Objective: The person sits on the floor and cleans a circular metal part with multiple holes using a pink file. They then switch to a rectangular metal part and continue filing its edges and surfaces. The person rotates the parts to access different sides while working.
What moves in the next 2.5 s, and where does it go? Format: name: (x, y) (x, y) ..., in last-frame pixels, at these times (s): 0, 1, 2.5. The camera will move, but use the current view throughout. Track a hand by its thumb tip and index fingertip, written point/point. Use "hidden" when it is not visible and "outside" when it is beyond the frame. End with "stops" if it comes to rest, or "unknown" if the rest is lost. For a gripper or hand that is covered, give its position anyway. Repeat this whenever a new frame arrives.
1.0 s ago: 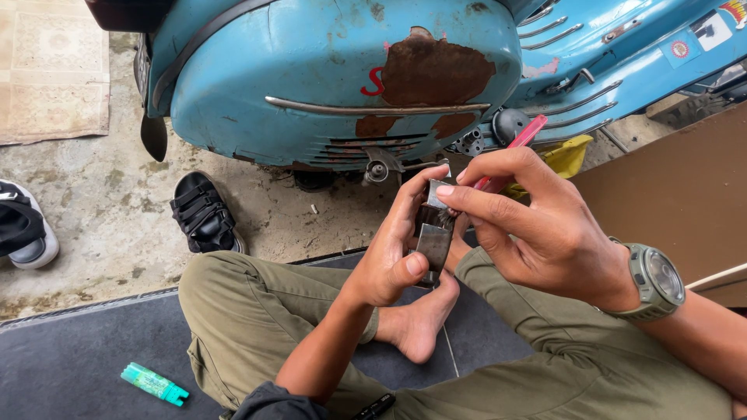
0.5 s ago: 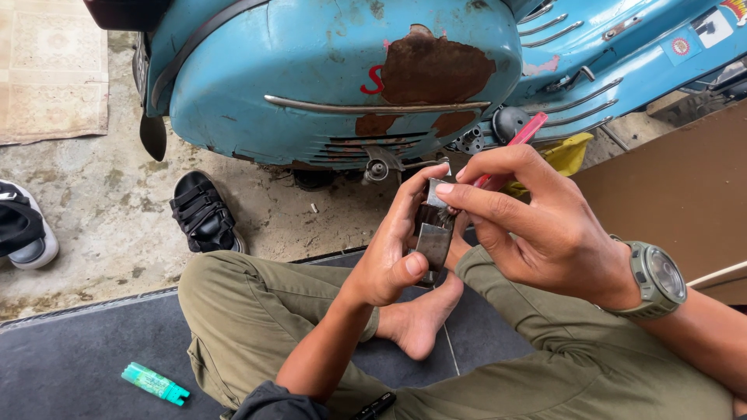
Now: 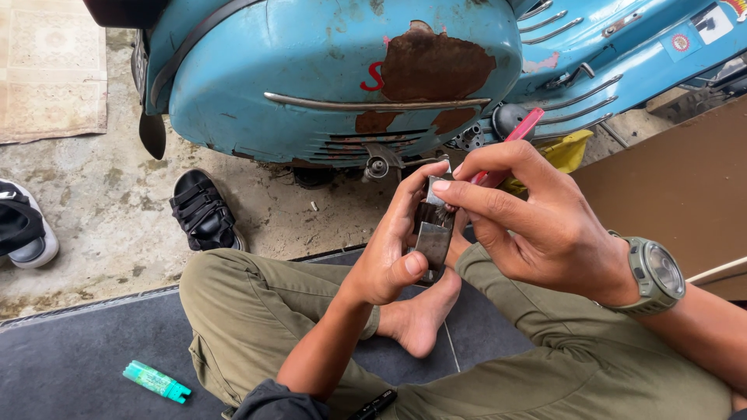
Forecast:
left hand: (424, 262)/(446, 166) (427, 264)/(449, 164) (423, 246)/(449, 165)
right hand: (481, 206)/(441, 192) (475, 216)/(440, 202) (466, 210)/(444, 192)

